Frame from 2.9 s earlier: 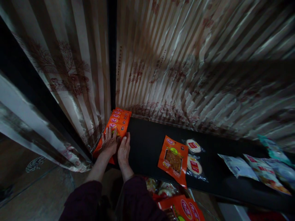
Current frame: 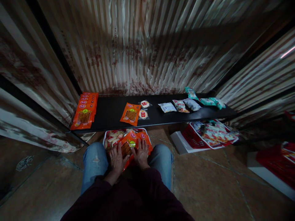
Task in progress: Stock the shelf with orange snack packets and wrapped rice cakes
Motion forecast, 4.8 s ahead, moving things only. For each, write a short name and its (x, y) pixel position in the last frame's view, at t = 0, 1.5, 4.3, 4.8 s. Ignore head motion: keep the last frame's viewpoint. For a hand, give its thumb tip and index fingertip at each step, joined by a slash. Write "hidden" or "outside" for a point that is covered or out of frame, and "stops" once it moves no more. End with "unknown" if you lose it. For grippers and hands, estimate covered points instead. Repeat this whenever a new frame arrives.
orange snack packet: (127, 148) (121, 148) (110, 137) (113, 132)
left hand: (126, 154)/(119, 143) (116, 147)/(114, 146) (107, 138)/(111, 135) unknown
right hand: (133, 148)/(139, 140) (129, 144)/(129, 140) (115, 146)/(113, 138) (108, 147)/(113, 133)

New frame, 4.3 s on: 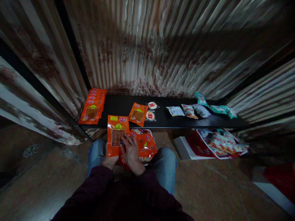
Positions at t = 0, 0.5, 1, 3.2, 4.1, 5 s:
orange snack packet: (118, 135) (123, 131) (124, 130) (94, 111) stops
right hand: (123, 145)/(121, 137) (117, 145)/(122, 132) (127, 137)/(124, 134) (98, 112)/(96, 113) (99, 114)/(101, 109) (100, 118)/(99, 113)

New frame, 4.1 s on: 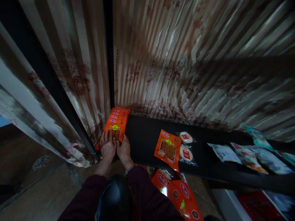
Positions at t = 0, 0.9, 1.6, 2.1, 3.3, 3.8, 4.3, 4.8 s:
orange snack packet: (160, 187) (160, 187) (160, 187) (160, 187) (154, 203) (152, 206) (154, 208) (157, 198)
left hand: (113, 138)/(112, 133) (114, 139)/(111, 133) (128, 158)/(130, 151) unknown
right hand: (119, 142)/(123, 134) (120, 148)/(120, 140) (133, 172)/(128, 165) (162, 199)/(155, 190) unknown

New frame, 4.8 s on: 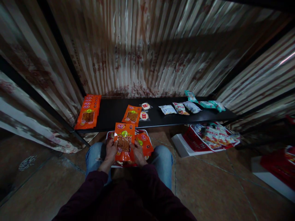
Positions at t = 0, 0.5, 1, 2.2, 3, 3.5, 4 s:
orange snack packet: (124, 142) (126, 140) (125, 139) (117, 134) (119, 140) (119, 140) (119, 134)
left hand: (118, 141)/(118, 140) (119, 140)/(118, 136) (119, 141)/(118, 136) (118, 138)/(120, 135) (113, 137)/(120, 136) (112, 136)/(120, 133) unknown
right hand: (130, 142)/(130, 140) (131, 141)/(132, 138) (130, 140)/(130, 137) (117, 143)/(117, 135) (127, 140)/(126, 135) (127, 141)/(125, 136) (116, 145)/(120, 134)

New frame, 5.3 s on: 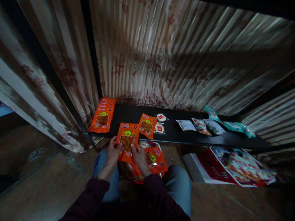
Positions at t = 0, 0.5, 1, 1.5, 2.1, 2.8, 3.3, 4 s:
orange snack packet: (127, 142) (115, 132) (106, 123) (103, 121) (102, 120) (102, 120) (102, 121) (104, 123)
left hand: (122, 143)/(117, 137) (110, 133)/(106, 128) (101, 125)/(98, 120) (98, 122)/(97, 118) (104, 121)/(102, 117) (107, 122)/(104, 116) (107, 122)/(104, 116) (136, 151)/(139, 145)
right hand: (132, 144)/(129, 145) (120, 135)/(118, 133) (112, 129)/(111, 127) (109, 126)/(108, 124) (109, 127)/(111, 120) (109, 126)/(108, 122) (112, 135)/(110, 130) (147, 161)/(144, 155)

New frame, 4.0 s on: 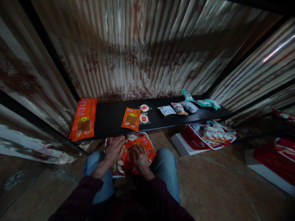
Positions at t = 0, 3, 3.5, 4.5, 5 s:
orange snack packet: (137, 152) (135, 150) (131, 148) (122, 141) (118, 144)
left hand: (122, 146)/(125, 139) (127, 157)/(127, 148) (124, 157)/(123, 148) (128, 157)/(127, 149) (116, 151)/(120, 150)

